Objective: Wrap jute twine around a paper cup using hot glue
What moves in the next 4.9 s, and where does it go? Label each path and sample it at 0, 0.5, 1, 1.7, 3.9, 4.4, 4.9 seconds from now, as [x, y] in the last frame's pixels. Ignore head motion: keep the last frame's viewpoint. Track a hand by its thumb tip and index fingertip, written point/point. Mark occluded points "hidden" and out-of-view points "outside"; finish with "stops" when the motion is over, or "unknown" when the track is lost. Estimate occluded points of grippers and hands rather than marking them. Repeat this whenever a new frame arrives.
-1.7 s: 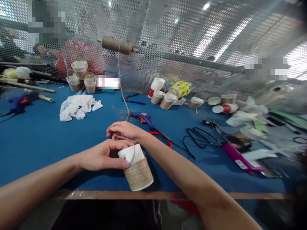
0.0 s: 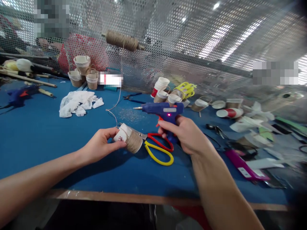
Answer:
twine-wrapped paper cup: [129, 138] [124, 132] [122, 131] [123, 131] [127, 134] stops
blue hot glue gun: [165, 113] [159, 137] [154, 141] [154, 141] [164, 138] [158, 144] [164, 141]
left hand: [126, 143]/[124, 143] [123, 138]/[124, 134] [121, 138]/[124, 134] [122, 138]/[123, 135] stops
right hand: [157, 121]/[157, 123] [147, 144]/[150, 143] [147, 146]/[146, 144] [147, 146]/[147, 144] [157, 144]/[156, 148] [149, 151]/[151, 152] [154, 146]/[156, 151]

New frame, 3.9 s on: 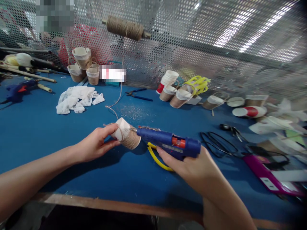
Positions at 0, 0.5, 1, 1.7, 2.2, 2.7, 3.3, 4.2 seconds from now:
twine-wrapped paper cup: [127, 134] [123, 132] [125, 134] [124, 134] [123, 132] [127, 137] [128, 135] [131, 146]
blue hot glue gun: [169, 142] [162, 148] [169, 145] [165, 145] [161, 146] [159, 127] [158, 112] [149, 119]
left hand: [119, 140]/[123, 138] [121, 139]/[122, 137] [121, 140]/[122, 137] [121, 140]/[123, 136] [121, 139]/[123, 134] [121, 143]/[123, 140] [121, 143]/[123, 140] [124, 152]/[128, 151]
right hand: [160, 147]/[160, 152] [152, 154]/[153, 156] [158, 149]/[160, 155] [153, 151]/[152, 148] [150, 151]/[151, 150] unknown

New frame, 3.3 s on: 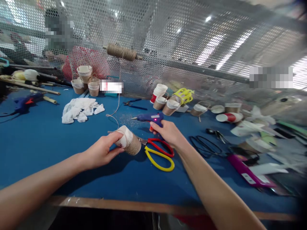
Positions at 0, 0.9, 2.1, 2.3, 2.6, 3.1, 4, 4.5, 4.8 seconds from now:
twine-wrapped paper cup: [128, 141] [131, 150] [133, 150] [133, 151] [134, 150] [133, 150] [125, 140] [123, 143] [123, 144]
blue hot glue gun: [152, 119] [145, 125] stops
jute twine strand: [110, 116] [112, 117] [130, 122] [129, 123] [127, 123] [128, 121] [114, 113] stops
left hand: [122, 147]/[124, 145] [125, 156]/[128, 155] [127, 155]/[129, 150] [127, 156]/[129, 152] [126, 155]/[129, 150] [127, 155]/[128, 150] [127, 146]/[128, 139] [122, 133]/[118, 139] [123, 135]/[119, 140]
right hand: [150, 123]/[151, 129] [120, 131]/[125, 139] [139, 130]/[143, 136] [137, 131]/[141, 138] [135, 132]/[140, 140] [137, 129]/[136, 138] [125, 151]/[127, 133] [125, 153]/[126, 134] [125, 154]/[125, 135]

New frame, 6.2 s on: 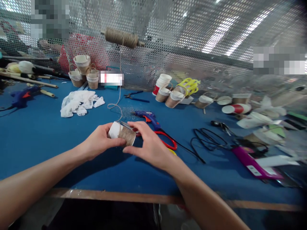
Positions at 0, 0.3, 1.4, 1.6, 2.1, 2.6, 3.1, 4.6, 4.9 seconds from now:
twine-wrapped paper cup: [122, 134] [122, 136] [121, 133] [120, 132] [118, 128] [120, 128] [119, 128] [120, 128] [122, 129]
blue hot glue gun: [148, 118] [148, 117] [153, 115] [153, 119] [161, 119] [157, 130] [154, 132] [156, 132] [161, 130]
left hand: [127, 142]/[125, 132] [128, 143]/[126, 133] [127, 137]/[124, 129] [125, 135]/[122, 128] [123, 133]/[120, 126] [124, 136]/[124, 126] [123, 136]/[125, 127] [122, 136]/[123, 127] [123, 139]/[124, 129]
right hand: [124, 144]/[129, 122] [152, 116]/[154, 112] [148, 122]/[147, 125] [146, 127]/[148, 130] [149, 128]/[150, 134] [147, 138]/[153, 143] [147, 139]/[153, 144] [150, 139]/[155, 146] [150, 138]/[155, 144]

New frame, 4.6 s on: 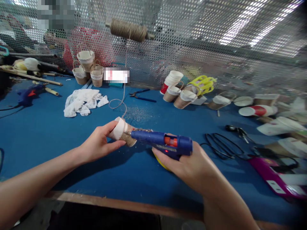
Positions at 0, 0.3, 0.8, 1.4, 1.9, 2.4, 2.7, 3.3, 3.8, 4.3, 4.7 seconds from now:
twine-wrapped paper cup: [124, 132] [125, 133] [125, 133] [123, 132] [126, 135] [124, 133] [123, 133] [126, 136] [126, 133] [129, 139] [130, 143]
blue hot glue gun: [163, 141] [168, 138] [167, 142] [160, 146] [168, 136] [163, 144] [160, 145] [167, 126] [154, 114] [153, 119] [153, 119]
jute twine strand: [116, 102] [116, 102] [116, 102] [116, 102] [116, 102] [116, 102] [116, 102] [116, 102] [116, 102] [118, 109] [138, 104]
left hand: [125, 142]/[127, 131] [126, 144]/[127, 133] [126, 144]/[127, 131] [125, 143]/[125, 131] [126, 146]/[127, 132] [126, 144]/[127, 131] [126, 143]/[126, 130] [126, 145]/[127, 132] [126, 143]/[127, 130] [127, 149]/[128, 137] [129, 151]/[130, 136]
right hand: [155, 148]/[161, 156] [156, 146]/[160, 152] [155, 148]/[161, 153] [156, 152]/[154, 156] [157, 143]/[161, 149] [157, 150]/[161, 159] [153, 151]/[159, 157] [157, 135]/[163, 140] [155, 114]/[155, 121] [131, 115]/[129, 128] [147, 113]/[147, 121]

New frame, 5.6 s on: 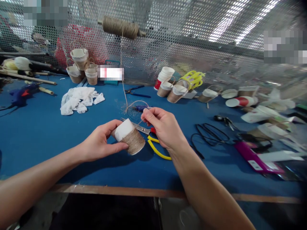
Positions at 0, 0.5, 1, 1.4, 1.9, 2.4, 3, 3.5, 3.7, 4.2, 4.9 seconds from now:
twine-wrapped paper cup: [130, 137] [131, 137] [131, 138] [122, 123] [123, 120] [121, 120] [126, 132] [129, 139] [130, 142] stops
jute twine strand: [134, 102] [132, 105] [127, 109] [123, 101] [120, 96] [120, 96] [120, 96] [128, 111] [128, 113] [126, 116] [127, 116]
left hand: [129, 146]/[128, 132] [127, 146]/[129, 131] [126, 146]/[127, 132] [123, 130]/[121, 120] [114, 113]/[113, 117] [122, 130]/[117, 123] [126, 141]/[127, 133] [127, 149]/[130, 141] stops
right hand: [143, 109]/[143, 118] [138, 112]/[139, 121] [131, 118]/[134, 127] [131, 117]/[126, 120] [131, 116]/[122, 123] [121, 128]/[125, 119] [129, 125]/[127, 121] [137, 118]/[139, 123] [137, 122]/[139, 125] [132, 130]/[135, 133] [130, 130]/[136, 134]

